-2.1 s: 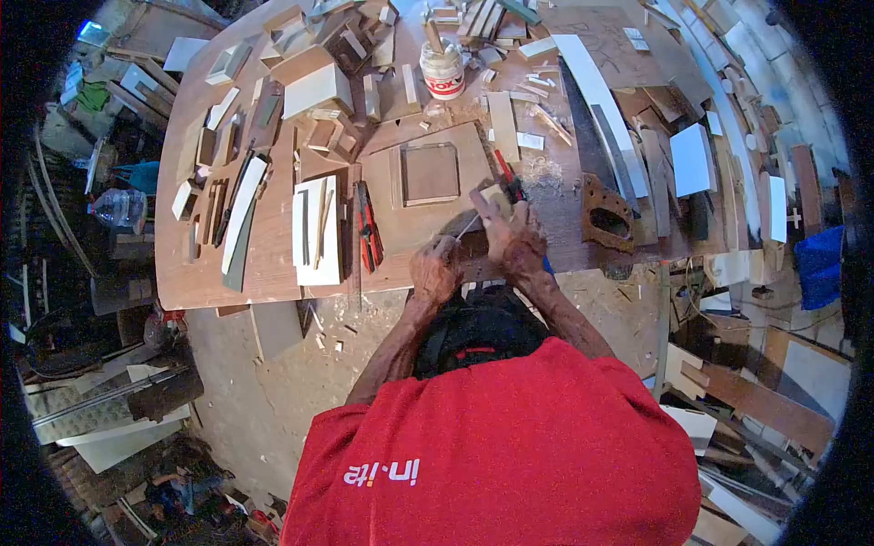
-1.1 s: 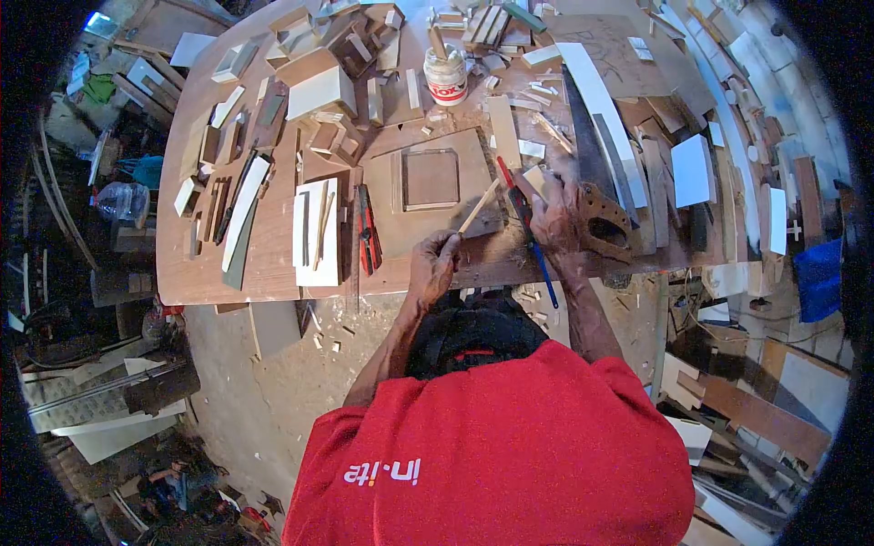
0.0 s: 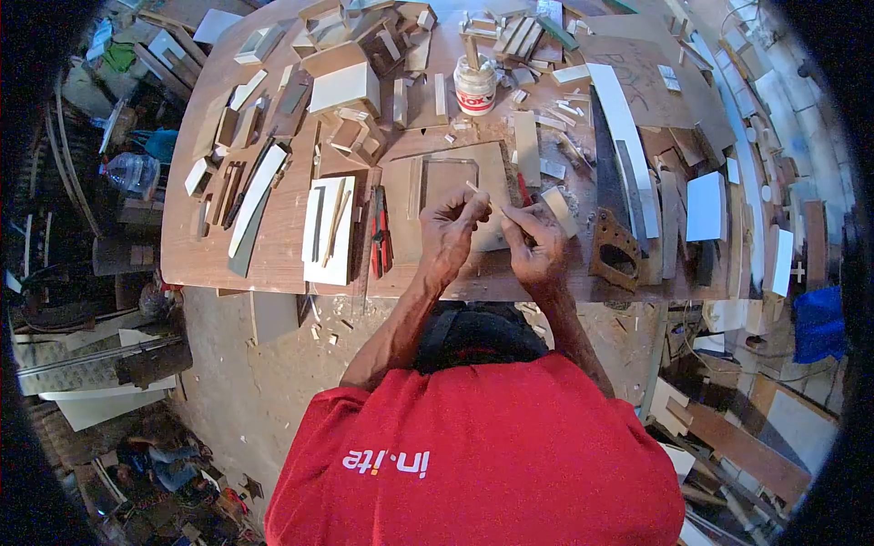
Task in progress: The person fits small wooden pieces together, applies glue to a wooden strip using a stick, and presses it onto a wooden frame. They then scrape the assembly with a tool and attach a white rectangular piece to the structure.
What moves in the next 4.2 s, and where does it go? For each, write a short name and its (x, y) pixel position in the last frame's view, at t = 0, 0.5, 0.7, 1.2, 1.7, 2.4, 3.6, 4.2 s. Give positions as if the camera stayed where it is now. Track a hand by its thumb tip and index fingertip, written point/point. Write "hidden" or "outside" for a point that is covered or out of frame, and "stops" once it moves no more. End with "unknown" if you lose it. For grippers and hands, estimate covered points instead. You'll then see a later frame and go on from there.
thin wooden strip: (486, 199) (473, 195) (470, 194) (473, 185) (480, 190) (490, 188) (480, 183) (478, 192)
left hand: (483, 196)/(488, 208) (464, 195)/(470, 200) (462, 193)/(468, 194) (465, 188)/(474, 188) (469, 177)/(479, 178) (481, 180)/(486, 177) (461, 194)/(463, 189) (464, 212)/(466, 205)
right hand: (509, 222)/(508, 210) (498, 214)/(496, 205) (494, 212)/(490, 203) (487, 219)/(486, 213) (493, 219)/(494, 211) (509, 210)/(493, 212) (502, 178)/(501, 170) (494, 180)/(494, 171)

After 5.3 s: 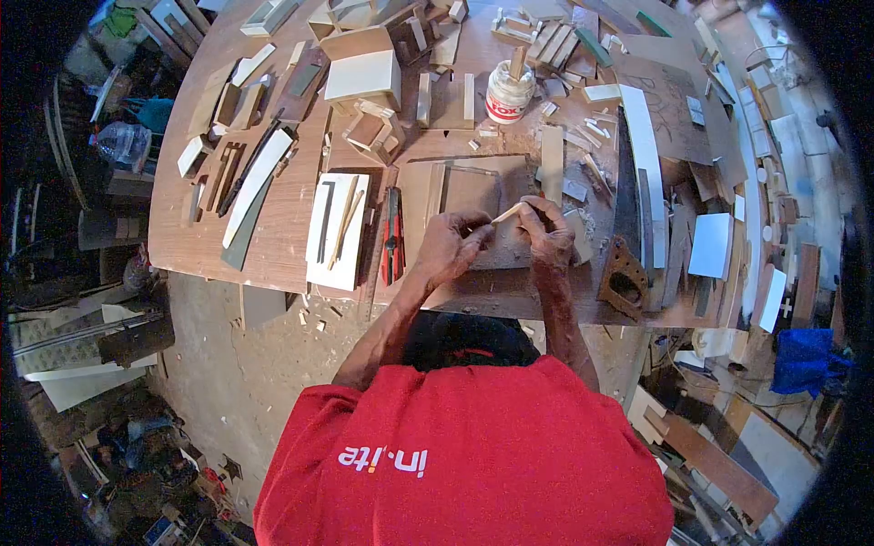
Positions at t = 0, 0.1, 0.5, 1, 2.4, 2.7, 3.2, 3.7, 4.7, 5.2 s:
thin wooden strip: (504, 216) (504, 215) (498, 216) (498, 214) (479, 174) (467, 172) (467, 170) (472, 172) (483, 176) (480, 174)
left hand: (490, 231)/(492, 231) (488, 231)/(492, 232) (481, 230)/(485, 231) (466, 227)/(470, 226) (464, 222)/(458, 196) (465, 219)/(458, 189) (464, 216)/(461, 181) (468, 214)/(462, 181) stops
right hand: (525, 206)/(522, 200) (523, 206)/(521, 199) (517, 208)/(517, 200) (525, 203)/(525, 198) (489, 180)/(487, 174) (483, 183)/(480, 174) (479, 176)/(477, 170) (483, 180)/(484, 164) (514, 189)/(513, 180) (517, 186)/(514, 175)

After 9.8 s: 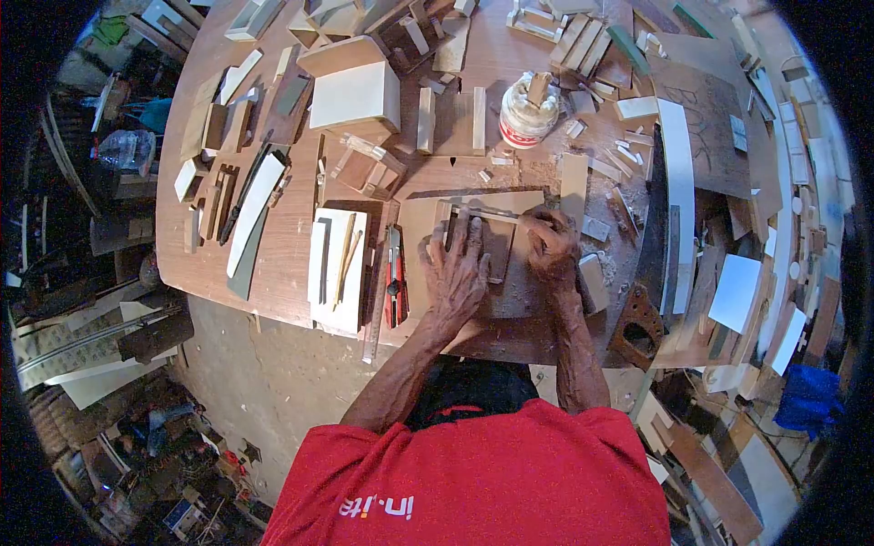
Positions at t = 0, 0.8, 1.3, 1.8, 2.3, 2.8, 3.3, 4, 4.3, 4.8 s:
thin wooden strip: (490, 214) (491, 215) (494, 217) (503, 217) (508, 218) (509, 222) (501, 221) stops
small red-bladed saw with blue handle: hidden hidden hidden (567, 310) (571, 307) (571, 307) (540, 277) stops
left hand: (484, 258)/(478, 221) (485, 258)/(477, 218) (486, 260)/(481, 220) (487, 263)/(484, 221) (487, 265)/(486, 219) (496, 258)/(494, 220) (497, 261)/(504, 224) (502, 258)/(497, 224) (492, 260)/(488, 224) (493, 267)/(502, 227)
right hand: (534, 237)/(528, 218) (537, 231)/(530, 219) (536, 231)/(530, 220) (603, 278)/(603, 278) (569, 321)/(583, 315) (572, 328)/(579, 322) (545, 310)/(550, 275) (544, 306)/(543, 270) stops

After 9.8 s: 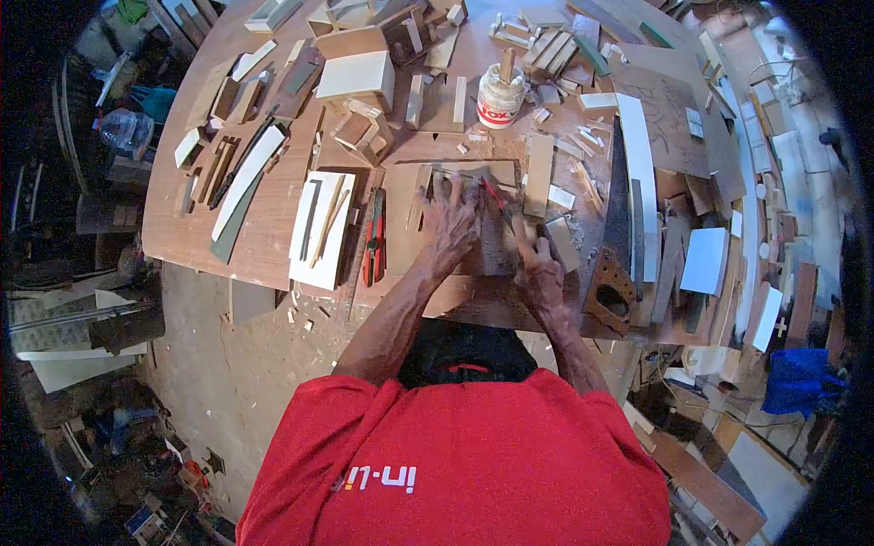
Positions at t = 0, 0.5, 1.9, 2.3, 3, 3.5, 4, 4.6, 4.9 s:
thin wooden strip: (474, 180) (473, 181) (489, 210) (503, 204) (496, 225) (496, 229) stops
small red-bladed saw with blue handle: (509, 221) (510, 224) (518, 267) (526, 283) (521, 291) (518, 291) (513, 302) (514, 289) (514, 288)
square wooden frame: (449, 201) (449, 200) (447, 189) (424, 178) stops
left hand: (477, 216)/(473, 181) (471, 213)/(474, 183) (478, 213)/(489, 201) (492, 230)/(501, 219) (485, 239)/(503, 230) (492, 265)/(511, 241) (488, 280)/(506, 259) (491, 279)/(512, 258) (494, 285)/(512, 267)
right hand: (522, 266)/(516, 221) (526, 264)/(521, 229) (523, 309)/(534, 274) (524, 323)/(539, 289) (515, 333)/(528, 306) (506, 334)/(520, 316) (504, 344)/(526, 310) (497, 337)/(510, 316) (497, 343)/(512, 321)

